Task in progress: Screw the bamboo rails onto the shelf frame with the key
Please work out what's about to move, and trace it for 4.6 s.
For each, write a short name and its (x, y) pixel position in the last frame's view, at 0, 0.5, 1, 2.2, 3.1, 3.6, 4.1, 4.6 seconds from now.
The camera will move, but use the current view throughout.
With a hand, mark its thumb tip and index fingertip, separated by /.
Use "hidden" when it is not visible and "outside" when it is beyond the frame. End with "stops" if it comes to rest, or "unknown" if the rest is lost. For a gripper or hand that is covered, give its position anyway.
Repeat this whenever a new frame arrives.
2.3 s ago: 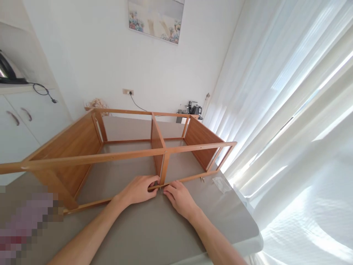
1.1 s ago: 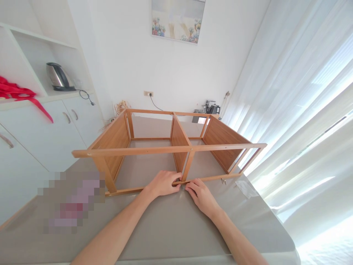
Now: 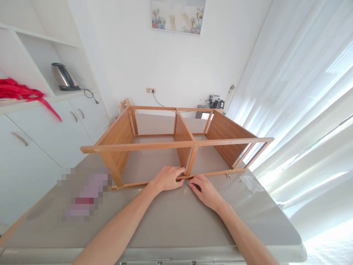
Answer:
small metal hex key: (187, 183) (187, 182) (187, 181) (187, 182) (187, 181) (187, 182) (188, 182) (197, 177)
right hand: (193, 184)/(190, 186) (193, 181)/(189, 184) (192, 183)/(188, 184) (193, 182)/(189, 183) (192, 182)/(189, 184) (192, 184)/(189, 184) (192, 183)/(190, 186) (200, 178)/(198, 179)

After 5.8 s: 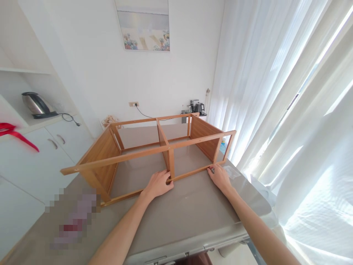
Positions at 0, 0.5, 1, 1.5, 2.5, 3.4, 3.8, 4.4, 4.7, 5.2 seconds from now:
small metal screw: hidden (218, 166) (223, 153) (218, 153) (227, 137) (225, 136) (224, 136) (224, 136) (226, 136) (228, 136)
left hand: (171, 182)/(171, 180) (171, 182)/(169, 182) (171, 182)/(167, 181) (171, 181)/(167, 182) (223, 138)/(225, 131) (223, 137)/(224, 136) (223, 137)/(224, 134) (221, 137)/(221, 135) (221, 138)/(222, 135) (224, 136)/(221, 134)
right hand: (209, 169)/(210, 171) (220, 165)/(219, 167) (226, 151)/(226, 150) (221, 153)/(223, 152) (229, 140)/(228, 138) (228, 139)/(225, 136) (227, 139)/(225, 137) (226, 138)/(225, 137) (224, 138)/(223, 140) (241, 140)/(232, 138)

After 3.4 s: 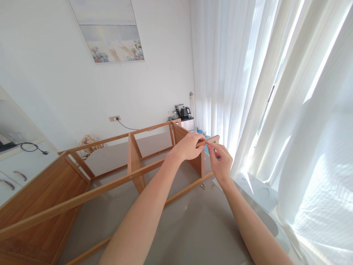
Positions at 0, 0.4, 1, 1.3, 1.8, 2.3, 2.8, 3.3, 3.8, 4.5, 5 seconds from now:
right hand: (211, 148)/(207, 144) (210, 147)/(208, 145) (209, 146)/(208, 144) (207, 146)/(207, 148) (227, 147)/(216, 145) (216, 149)/(214, 141) (213, 149)/(212, 147) stops

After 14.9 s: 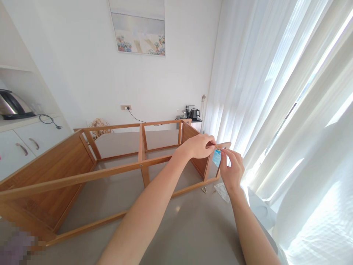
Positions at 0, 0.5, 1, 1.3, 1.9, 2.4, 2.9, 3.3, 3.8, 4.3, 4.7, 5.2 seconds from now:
small metal hex key: hidden hidden hidden hidden (216, 152) (221, 145) (224, 147) (218, 150) (218, 151) (210, 155) (222, 151) (223, 152)
right hand: (223, 155)/(221, 150) (223, 155)/(221, 150) (222, 154)/(220, 150) (220, 154)/(220, 152) (217, 155)/(220, 151) (218, 149)/(220, 149) (220, 149)/(229, 144) (219, 151)/(217, 155) (216, 156)/(214, 156) (209, 160)/(213, 153) (226, 153)/(226, 153) (225, 154)/(230, 154)

